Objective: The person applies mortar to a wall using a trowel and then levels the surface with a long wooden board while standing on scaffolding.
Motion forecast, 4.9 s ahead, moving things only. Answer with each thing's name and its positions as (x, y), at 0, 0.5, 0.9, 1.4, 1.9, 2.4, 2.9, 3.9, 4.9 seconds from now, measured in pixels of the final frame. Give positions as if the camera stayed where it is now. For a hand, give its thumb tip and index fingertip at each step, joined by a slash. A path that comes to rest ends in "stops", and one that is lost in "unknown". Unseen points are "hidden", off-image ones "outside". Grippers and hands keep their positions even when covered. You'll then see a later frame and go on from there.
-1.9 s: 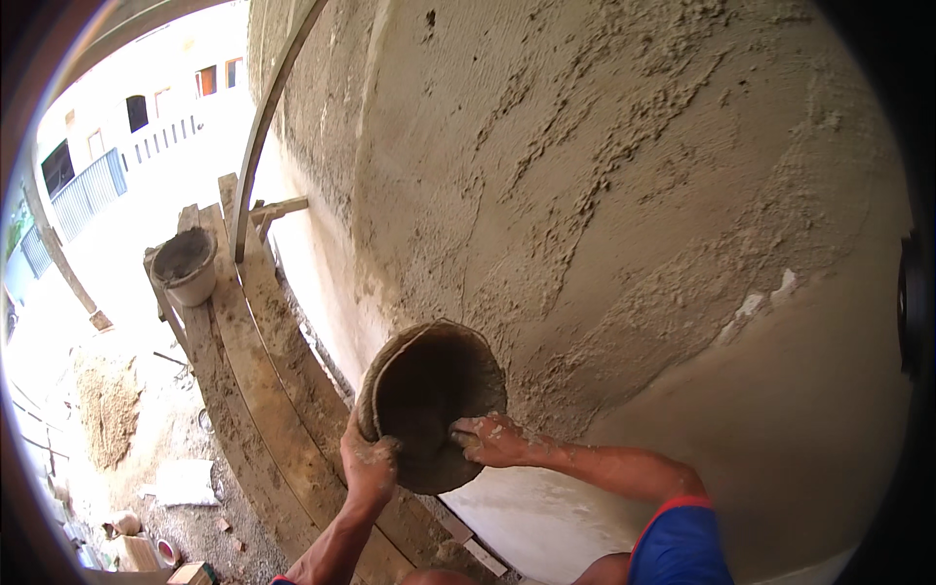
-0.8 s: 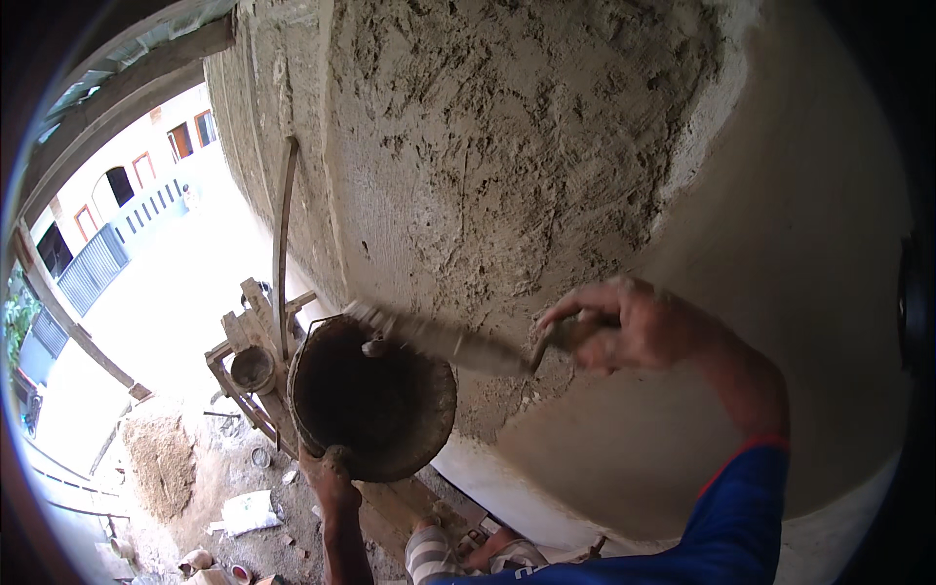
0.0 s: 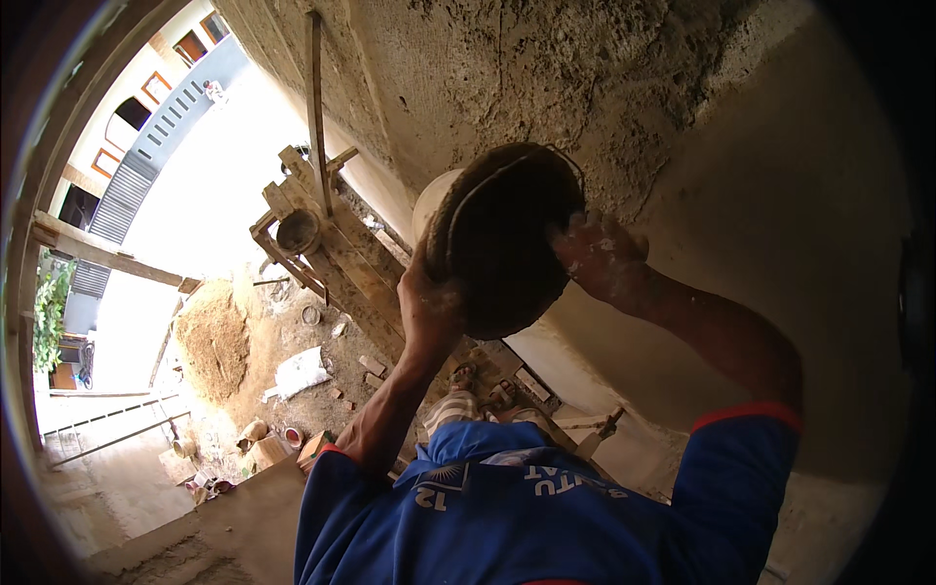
mortar bucket: (500, 238) (514, 253) (499, 258) (526, 292) (572, 278) (566, 293) (492, 278) (501, 228) (382, 235)
trowel with wooden handle: (553, 237) (548, 280) (608, 331) (738, 185) (641, 263) (575, 310) (578, 345) (566, 214) (437, 227)
left hand: (460, 271)/(441, 223) (456, 286)/(456, 246) (443, 311)/(433, 279) (475, 334)/(465, 286) (530, 299)/(522, 246) (517, 322)/(505, 281) (444, 331)/(427, 294) (458, 277)/(437, 224) (346, 289)/(322, 259)
right hand: (589, 250)/(582, 231) (577, 305)/(575, 284) (709, 336)/(693, 264) (792, 234)/(785, 185) (629, 291)/(617, 285) (597, 329)/(590, 308) (678, 351)/(664, 293) (658, 196)/(649, 180) (565, 224)/(544, 173)

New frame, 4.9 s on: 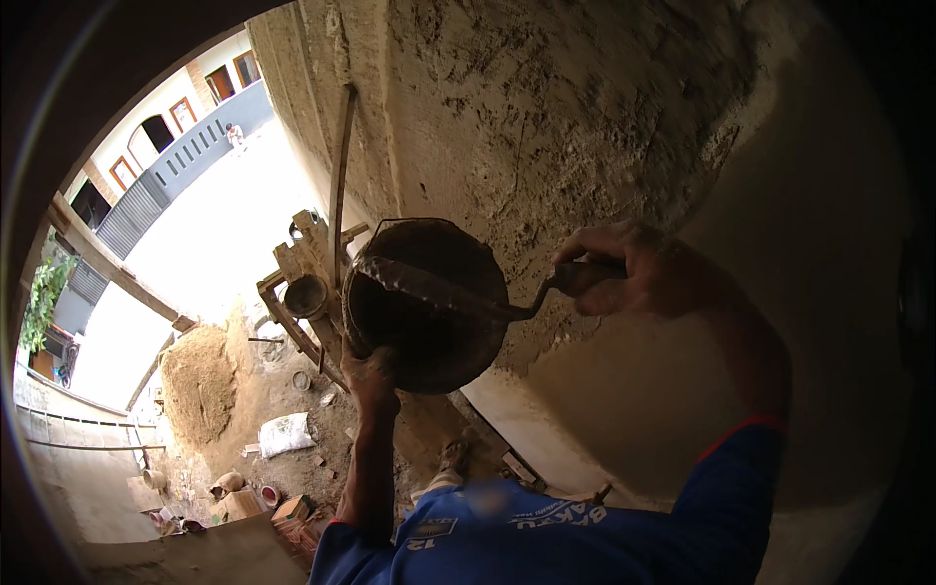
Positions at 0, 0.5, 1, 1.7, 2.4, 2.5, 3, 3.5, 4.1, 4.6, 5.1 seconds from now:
mortar bucket: (426, 307) (443, 308) (466, 300) (487, 291) (530, 304) (527, 306) (513, 302) (553, 330) (554, 317) (541, 310) (556, 306)
trowel with wooden handle: (490, 304) (571, 242) (468, 333) hidden hidden hidden (600, 322) (857, 130) (611, 347) (599, 335) (588, 332)
left hand: (389, 348)/(370, 319) (410, 354)/(391, 323) (436, 349)/(417, 320) (450, 327)/(432, 292) (494, 328)/(483, 293) (489, 333)/(479, 300) (465, 349)/(449, 309) (508, 370)/(494, 331) (520, 369)/(499, 334) (488, 349)/(471, 313) (509, 341)/(491, 305)
right hand: (581, 307)/(567, 271) (606, 261)/(611, 233) (472, 344)/(462, 322) (566, 309)/(547, 308) (544, 345)/(534, 333) (542, 349)/(533, 333) (669, 353)/(662, 300) (863, 162)/(866, 135) (620, 370)/(621, 357) (660, 336)/(651, 343) (680, 325)/(679, 330)

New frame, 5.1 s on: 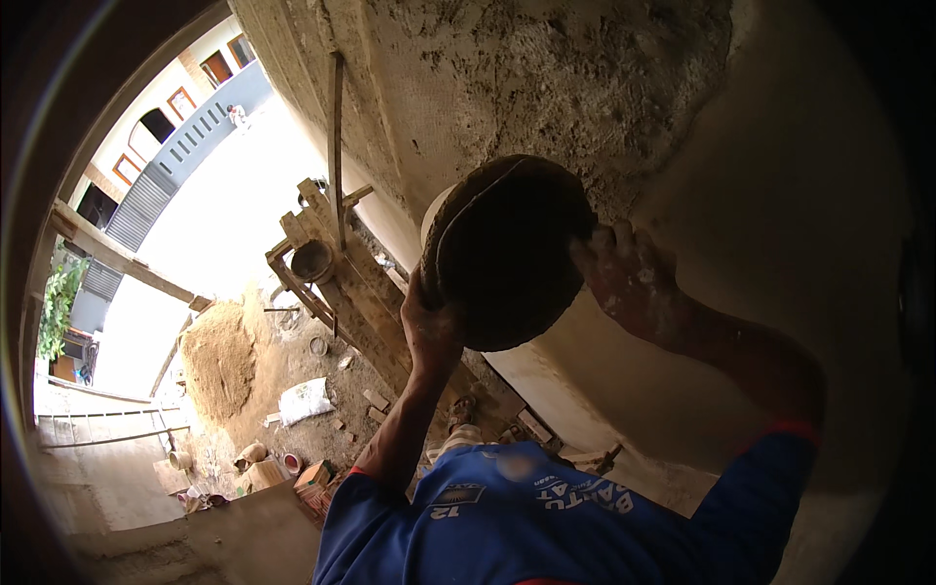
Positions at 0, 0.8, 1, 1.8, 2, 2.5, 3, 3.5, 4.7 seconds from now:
mortar bucket: (507, 252) (516, 254) (487, 237) (447, 253) (436, 261) (467, 235) (464, 227) (470, 223) (546, 249)
trowel with wooden handle: (544, 277) (533, 274) (530, 274) outside (603, 158) (498, 286) hidden hidden hidden
left hand: (459, 290)/(440, 256) (466, 277)/(453, 241) (437, 274)/(421, 237) (400, 299)/(385, 264) (393, 307)/(377, 273) (435, 294)/(411, 270) (411, 268)/(399, 235) (422, 261)/(408, 229) (502, 281)/(483, 245)
right hand: (639, 264)/(638, 269) (540, 301)/(529, 291) (545, 287)/(537, 265) (746, 25)/(761, 7) (644, 172)/(647, 142) (488, 278)/(492, 266) (570, 219)/(547, 213) (549, 254)/(546, 254) (597, 263)/(589, 249)

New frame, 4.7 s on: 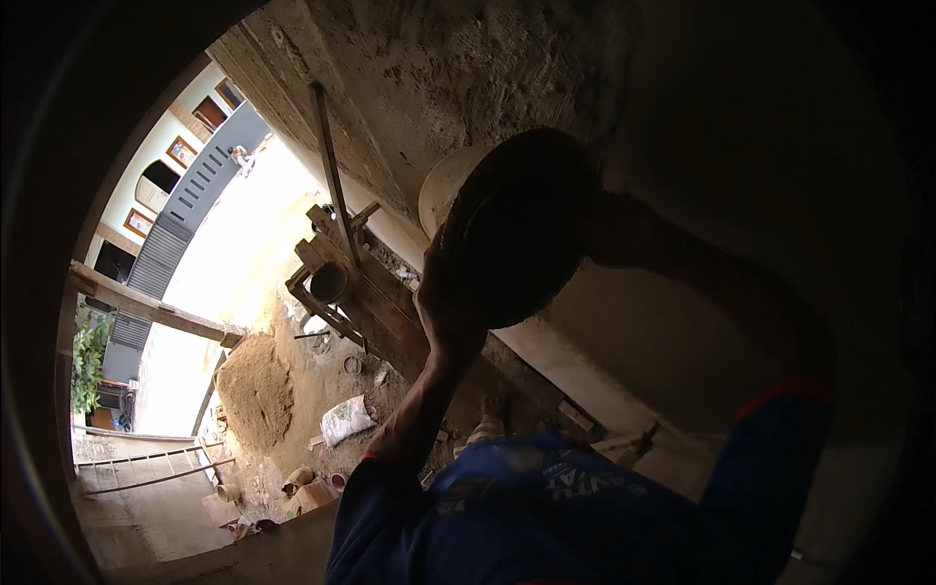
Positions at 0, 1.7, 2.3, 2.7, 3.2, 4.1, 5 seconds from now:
mortar bucket: (509, 225) (480, 249) (447, 235) (419, 240) (436, 219) (440, 206) (453, 209)
trowel with wooden handle: hidden (601, 176) (472, 284) hidden hidden hidden hidden
left hand: (471, 263)/(448, 232) (452, 314)/(424, 287) (438, 300)/(410, 283) (382, 292)/(360, 267) (394, 273)/(374, 241) (424, 260)/(393, 242) (445, 267)/(409, 245)
right hand: (582, 234)/(573, 221) (666, 197)/(667, 145) (467, 278)/(457, 253) (548, 171)/(522, 163) (539, 209)/(548, 209) (566, 260)/(548, 264) (566, 176)/(566, 177)

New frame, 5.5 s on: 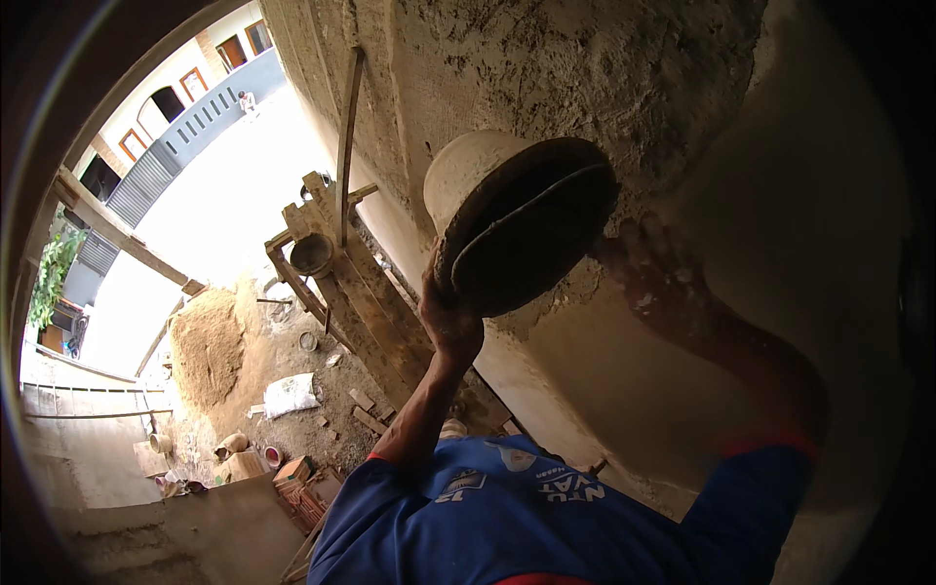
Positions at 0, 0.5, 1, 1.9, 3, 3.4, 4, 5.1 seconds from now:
mortar bucket: (519, 219) (514, 228) (427, 237) (409, 309) (404, 308) (366, 294) (368, 311) (353, 292)
trowel with wooden handle: (597, 250) (567, 276) (525, 240) (584, 176) (439, 327) (369, 282) (313, 257) (313, 257)
long wooden board: (345, 146) (345, 146) (345, 146) (345, 146) (345, 146) (345, 146) (345, 146) (397, 184)
left hand: (475, 272)/(437, 242) (480, 270)/(449, 231) (390, 292)/(366, 261) (383, 345)/(370, 329) (386, 331)/(381, 329) (361, 305)/(353, 308) (361, 323)/(352, 328) (369, 235)/(387, 226)
right hand: (656, 258)/(658, 262) (579, 293)/(569, 272) (589, 281)/(577, 240) (621, 194)/(619, 163) (443, 314)/(447, 306) (363, 260)/(365, 264) (340, 198)/(353, 197) (393, 178)/(413, 163)

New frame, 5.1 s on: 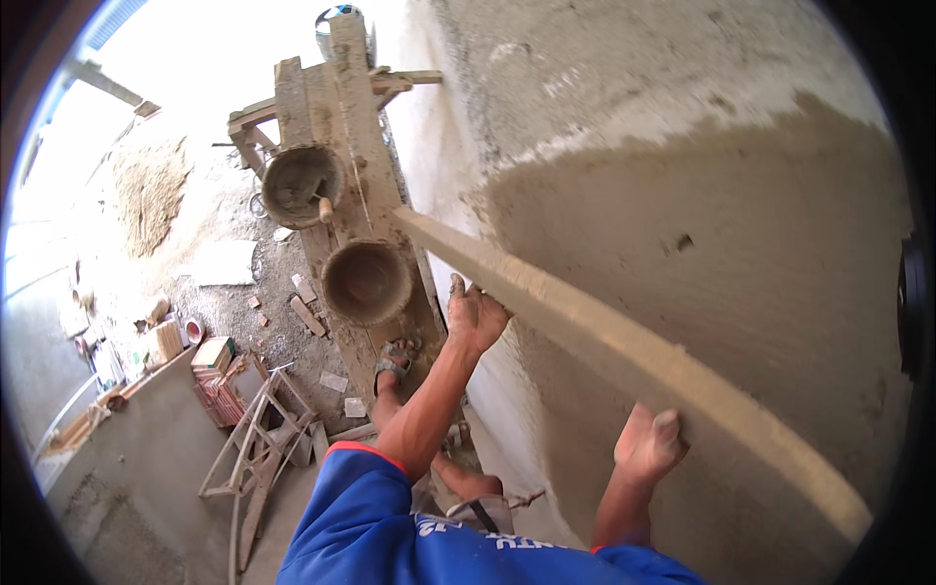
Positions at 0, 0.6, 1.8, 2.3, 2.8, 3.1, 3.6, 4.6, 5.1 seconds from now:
long wooden board: (622, 339) (573, 483) (517, 394) (517, 373) (511, 336) (517, 330) (547, 355) (610, 442) (574, 488)
left hand: (457, 274)/(494, 266) (530, 419)/(527, 418) (496, 367)/(495, 366) (506, 349)/(504, 351) (505, 303)/(505, 303) (510, 288)/(509, 289) (545, 322)/(540, 321) (603, 405)/(597, 400) (513, 415)/(521, 413)
right hand: (659, 418)/(695, 378) (596, 539)/(590, 527) (542, 450)/(539, 448) (541, 443)/(536, 437) (537, 410)/(532, 401) (538, 402)/(535, 392) (565, 440)/(562, 429) (616, 523)/(612, 509) (621, 557)/(629, 532)

